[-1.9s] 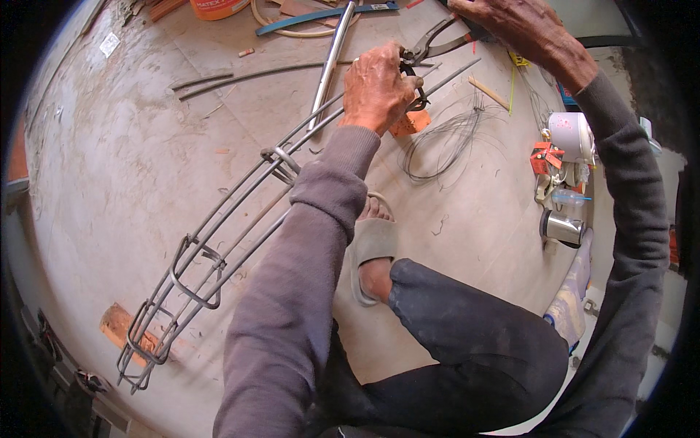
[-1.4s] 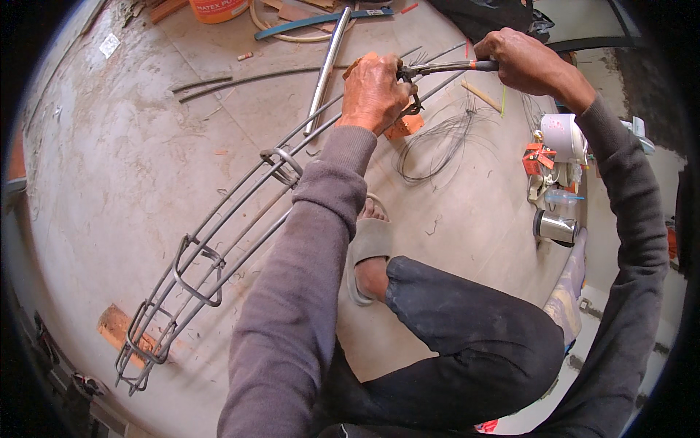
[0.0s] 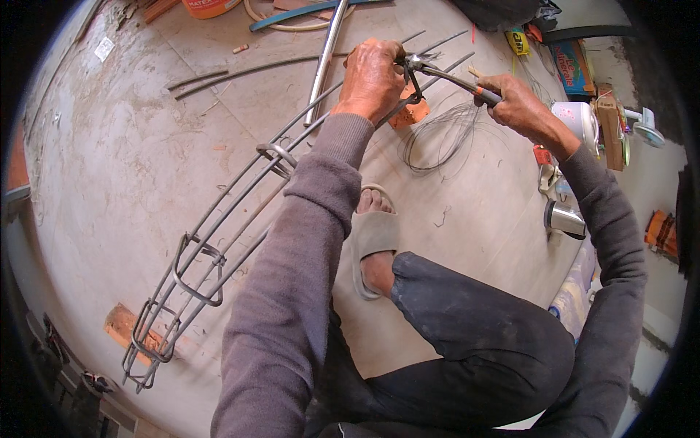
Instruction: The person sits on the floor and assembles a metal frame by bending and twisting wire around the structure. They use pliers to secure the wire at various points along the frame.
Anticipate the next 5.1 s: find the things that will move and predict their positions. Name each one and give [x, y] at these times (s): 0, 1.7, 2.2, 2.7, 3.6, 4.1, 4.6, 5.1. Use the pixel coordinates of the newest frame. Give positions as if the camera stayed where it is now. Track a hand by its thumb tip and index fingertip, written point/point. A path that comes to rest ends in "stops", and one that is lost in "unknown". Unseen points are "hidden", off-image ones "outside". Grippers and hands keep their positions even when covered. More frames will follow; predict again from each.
long-handled black pliers: [457, 81] [461, 46] [471, 46] [477, 74] [485, 83] [497, 70] [471, 48] [475, 54]
left hand: [395, 66]/[398, 55] [421, 72]/[394, 61] [414, 75]/[389, 59] [420, 81]/[396, 65] [439, 84]/[456, 29] [469, 66]/[473, 51] [409, 77]/[378, 46] [413, 81]/[391, 55]
right hand: [496, 105]/[484, 102] [506, 40]/[467, 8] [518, 38]/[494, 38] [523, 94]/[509, 89] [520, 98]/[507, 88] [508, 84]/[492, 49] [524, 51]/[496, 20] [538, 67]/[528, 65]

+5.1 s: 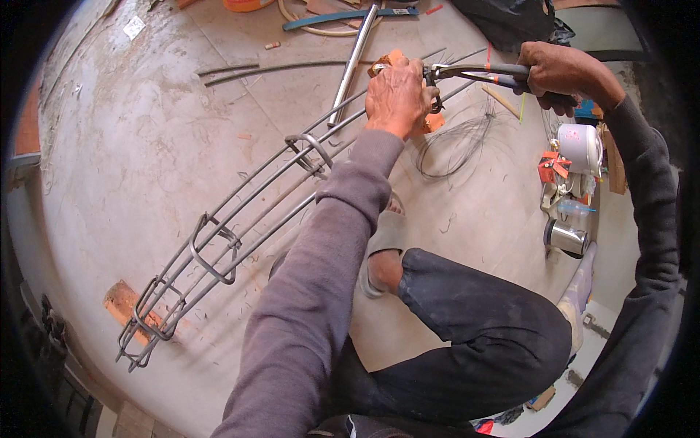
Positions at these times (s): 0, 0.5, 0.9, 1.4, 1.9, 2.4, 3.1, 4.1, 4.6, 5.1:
long-handled black pliers: [492, 73] [499, 73] [497, 68] [486, 50] [485, 50] [495, 63] [499, 56] [507, 78] [501, 84] [505, 92]
left hand: [434, 94]/[416, 67] [499, 87]/[501, 52] [493, 73]/[494, 54] [464, 64]/[450, 34] [438, 84]/[424, 67] [484, 92]/[478, 40] [487, 60]/[482, 37] [492, 92]/[495, 52] [486, 83]/[491, 59] [489, 95]/[500, 58]
right hand: [547, 89]/[538, 87] [541, 84]/[533, 75] [535, 64]/[528, 54] [518, 38]/[510, 22] [537, 46]/[510, 23] [541, 71]/[533, 60] [523, 45]/[510, 21] [554, 99]/[543, 90] [536, 90]/[522, 61] [538, 110]/[533, 99]

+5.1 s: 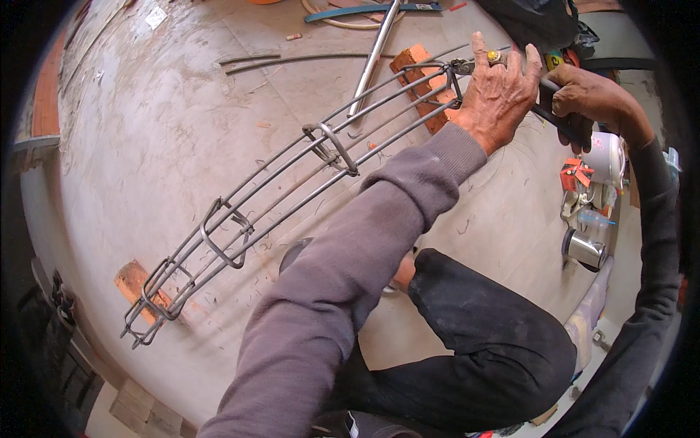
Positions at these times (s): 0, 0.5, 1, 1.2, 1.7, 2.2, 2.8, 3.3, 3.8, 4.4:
long-handled black pliers: [527, 90] [526, 69] [526, 86] [523, 67] [514, 158] [458, 213] stops
steel rebar cage frame: [295, 177] [295, 177] [295, 177] [295, 177] [295, 177] [295, 177] [279, 167] [275, 171] [242, 186] [227, 192]
left hand: [511, 92]/[522, 54] [512, 83]/[510, 52] [510, 82]/[512, 64] [503, 67]/[496, 34] [266, 280]/[256, 266] [272, 299]/[261, 277] [205, 257]/[171, 236] [194, 249]/[166, 236] [221, 265]/[204, 261] [246, 227]/[231, 223]
right hand: [561, 109]/[556, 98] [555, 70]/[548, 53] [549, 89]/[545, 69] [548, 65]/[544, 62] [532, 206]/[519, 197] [446, 213]/[446, 208] [467, 219]/[467, 213] [428, 115]/[421, 104] [352, 110]/[370, 109] [343, 92]/[342, 81]

